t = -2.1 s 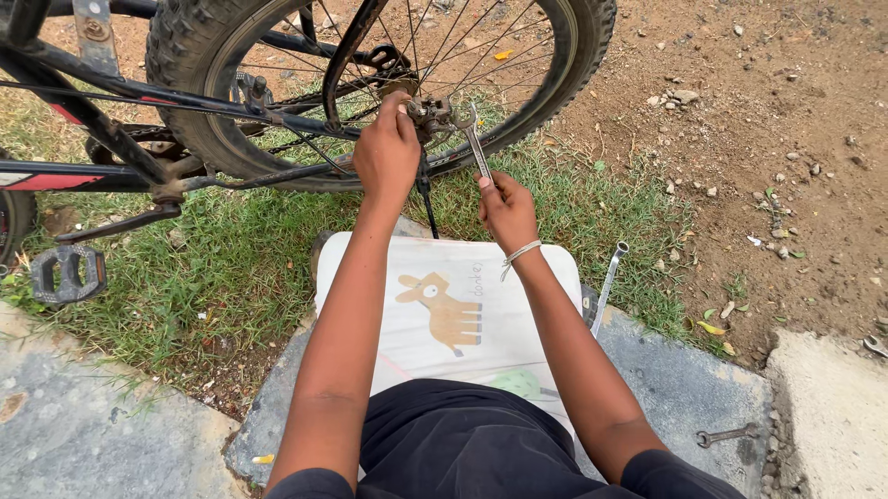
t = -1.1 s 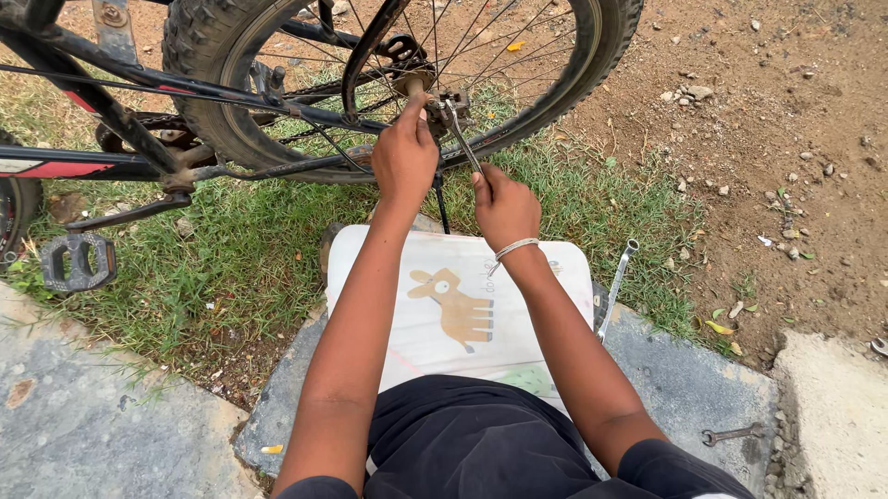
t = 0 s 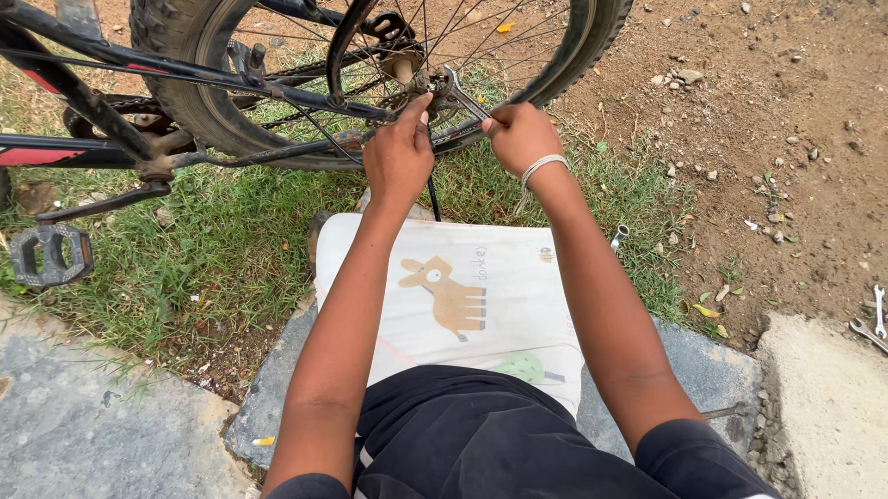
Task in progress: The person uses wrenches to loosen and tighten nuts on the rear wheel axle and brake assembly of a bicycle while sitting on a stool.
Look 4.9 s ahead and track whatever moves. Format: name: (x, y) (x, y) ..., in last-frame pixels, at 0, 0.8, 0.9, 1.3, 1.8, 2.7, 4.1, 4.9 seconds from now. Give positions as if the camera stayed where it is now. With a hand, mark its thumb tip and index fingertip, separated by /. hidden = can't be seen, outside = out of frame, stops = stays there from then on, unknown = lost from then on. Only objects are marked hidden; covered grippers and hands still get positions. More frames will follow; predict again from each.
silver open-ended wrench: (476, 109) (647, 88) (647, 109) (521, 225) (499, 238) (478, 138) (503, 149) (509, 144)
left hand: (422, 121)/(428, 96) (421, 144)/(425, 117) (422, 143)/(426, 114) (422, 119)/(426, 94) (408, 110)/(404, 95) (420, 100)/(424, 84) (416, 107)/(412, 103) (412, 86)/(422, 75)
right hand: (485, 122)/(489, 122) (644, 94)/(632, 88) (649, 130)/(633, 121) (524, 240)/(517, 232) (503, 253)/(495, 247) (485, 157)/(484, 135) (514, 169)/(510, 147) (519, 164)/(515, 143)

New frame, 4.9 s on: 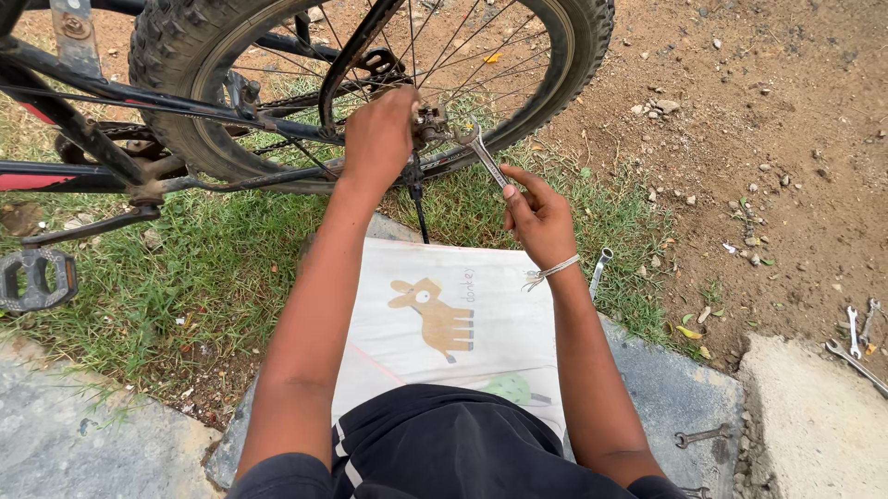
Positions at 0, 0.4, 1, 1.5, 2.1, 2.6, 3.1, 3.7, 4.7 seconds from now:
silver open-ended wrench: (494, 171) (476, 173) (469, 166) (466, 159) (452, 161) (464, 182) (465, 180) (553, 159) (463, 168)
left hand: (399, 116)/(409, 105) (396, 124)/(401, 111) (407, 138)/(405, 137) (402, 138)/(401, 138) (418, 134)/(413, 123) (393, 142)/(392, 112) (396, 150)/(401, 126) (398, 143)/(403, 132) (400, 131)/(408, 112)
right hand: (503, 190)/(500, 169) (490, 194)/(485, 174) (487, 182)/(482, 162) (478, 176)/(475, 158) (463, 180)/(460, 162) (475, 202)/(471, 185) (477, 197)/(472, 181) (508, 184)/(510, 169) (454, 195)/(458, 202)

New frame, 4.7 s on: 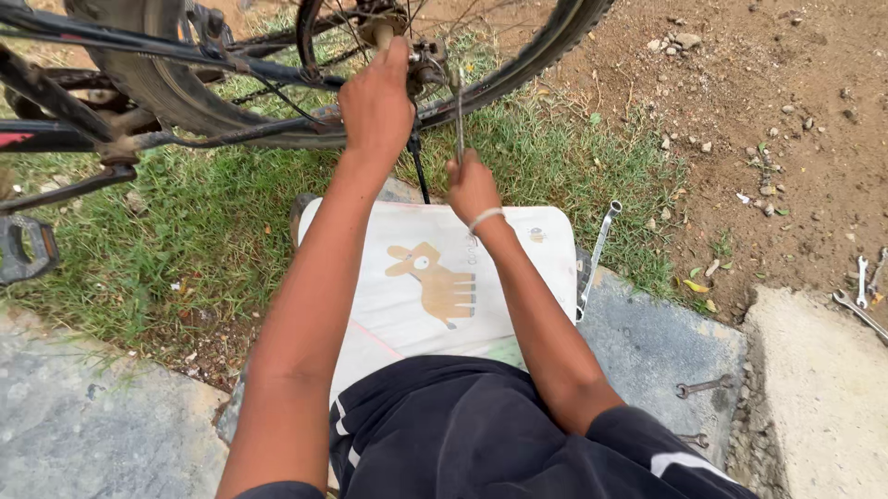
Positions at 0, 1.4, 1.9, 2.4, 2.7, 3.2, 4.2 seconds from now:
silver open-ended wrench: (459, 132) (519, 217) (508, 214) (446, 132) (451, 125) (451, 110) (443, 107)
left hand: (392, 91)/(400, 70) (369, 111)/(376, 94) (388, 70)/(384, 64) (374, 98)/(377, 82) (368, 93)/(373, 83) (379, 89)/(383, 77) (392, 96)/(388, 97)
right hand: (451, 161)/(454, 170) (506, 215)/(500, 217) (497, 217)/(491, 224) (450, 162)/(451, 131) (457, 158)/(460, 136) (452, 137)/(454, 114) (444, 137)/(440, 145)

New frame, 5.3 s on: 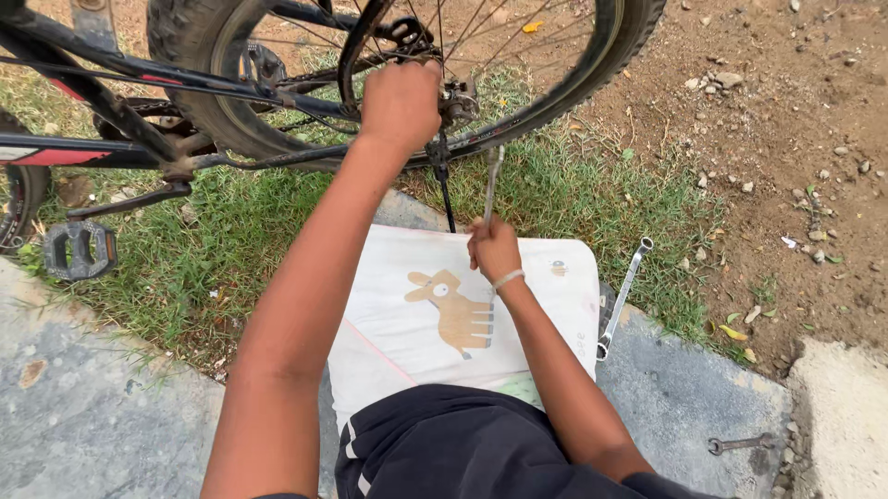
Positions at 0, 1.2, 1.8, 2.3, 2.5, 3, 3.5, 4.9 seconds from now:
silver open-ended wrench: (490, 198) (504, 192) (488, 144) (489, 141) (498, 135) (504, 91) (508, 82) (544, 215)
left hand: (420, 92)/(425, 78) (424, 94)/(427, 80) (429, 134)/(431, 118) (457, 121)/(437, 137) (461, 121)/(443, 150) (462, 130)/(440, 145) (454, 128)/(440, 134) (441, 127)/(428, 136)
right hand: (476, 223)/(471, 229) (490, 212)/(487, 222) (482, 171)/(473, 173) (488, 169)/(492, 152) (505, 156)/(508, 139) (553, 101)/(562, 116) (515, 90)/(540, 99) (543, 225)/(545, 206)

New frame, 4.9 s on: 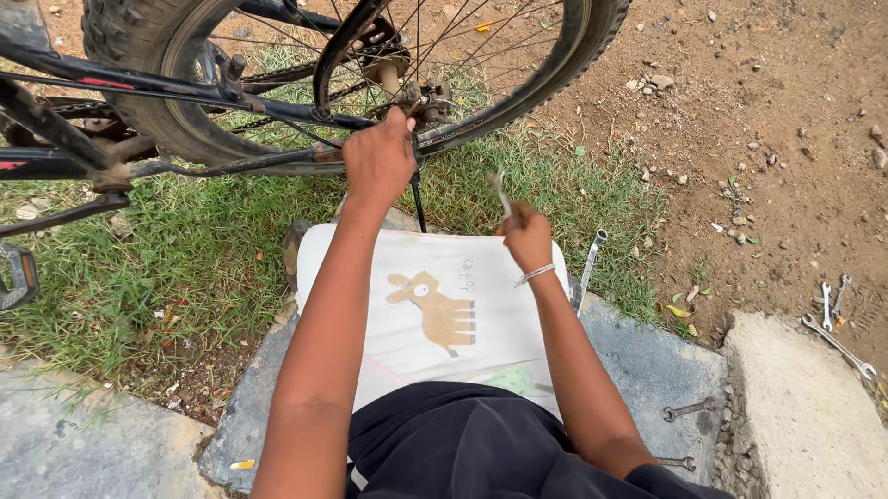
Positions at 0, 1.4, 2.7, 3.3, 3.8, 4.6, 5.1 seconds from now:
silver open-ended wrench: (506, 207) (473, 199) (438, 201) (443, 189) (438, 188) (379, 197) (426, 187)
left hand: (409, 121)/(397, 130) (413, 116)/(399, 115) (406, 114)/(394, 110) (403, 115)/(391, 105) (404, 107)/(392, 101) (406, 102)/(393, 82) (402, 98)/(393, 78)
right hand: (507, 216)/(507, 198) (481, 206)/(463, 212) (448, 226)/(448, 219) (457, 200)/(454, 218) (445, 201)/(452, 219) (368, 208)/(358, 210) (425, 207)/(420, 212)

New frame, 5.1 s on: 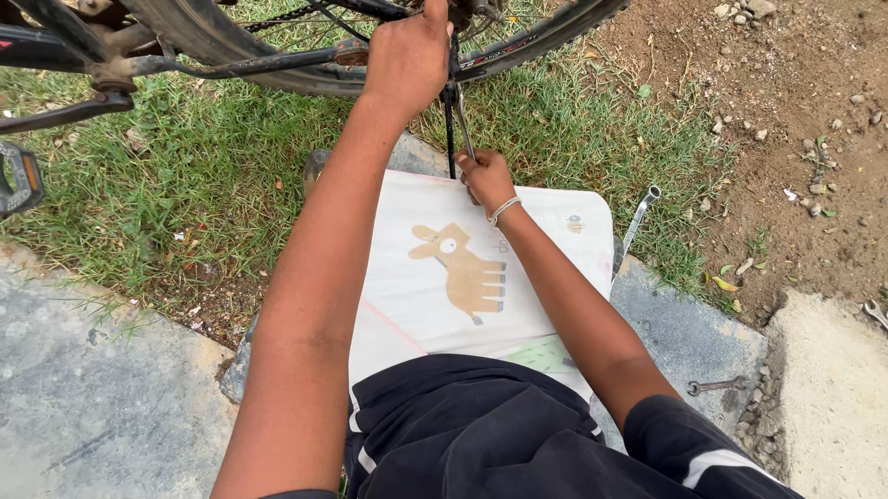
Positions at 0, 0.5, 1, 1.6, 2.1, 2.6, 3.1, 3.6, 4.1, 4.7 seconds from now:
silver open-ended wrench: (465, 134) (474, 139) (468, 126) (458, 114) (457, 136) (461, 135) (464, 122) (463, 117) (436, 107) (509, 233)
left hand: (447, 25)/outside (449, 29)/outside (446, 29)/outside (442, 25)/outside (446, 17)/outside (444, 11)/outside (442, 3)/outside (440, 1)/outside (448, 3)/outside (428, 62)/(411, 21)
right hand: (461, 158)/(455, 162) (472, 163)/(472, 162) (476, 153)/(473, 168) (445, 108)/(443, 116) (459, 160)/(453, 177) (461, 158)/(469, 179) (462, 139)/(460, 161) (471, 127)/(467, 142) (408, 110)/(411, 129) (499, 248)/(493, 243)

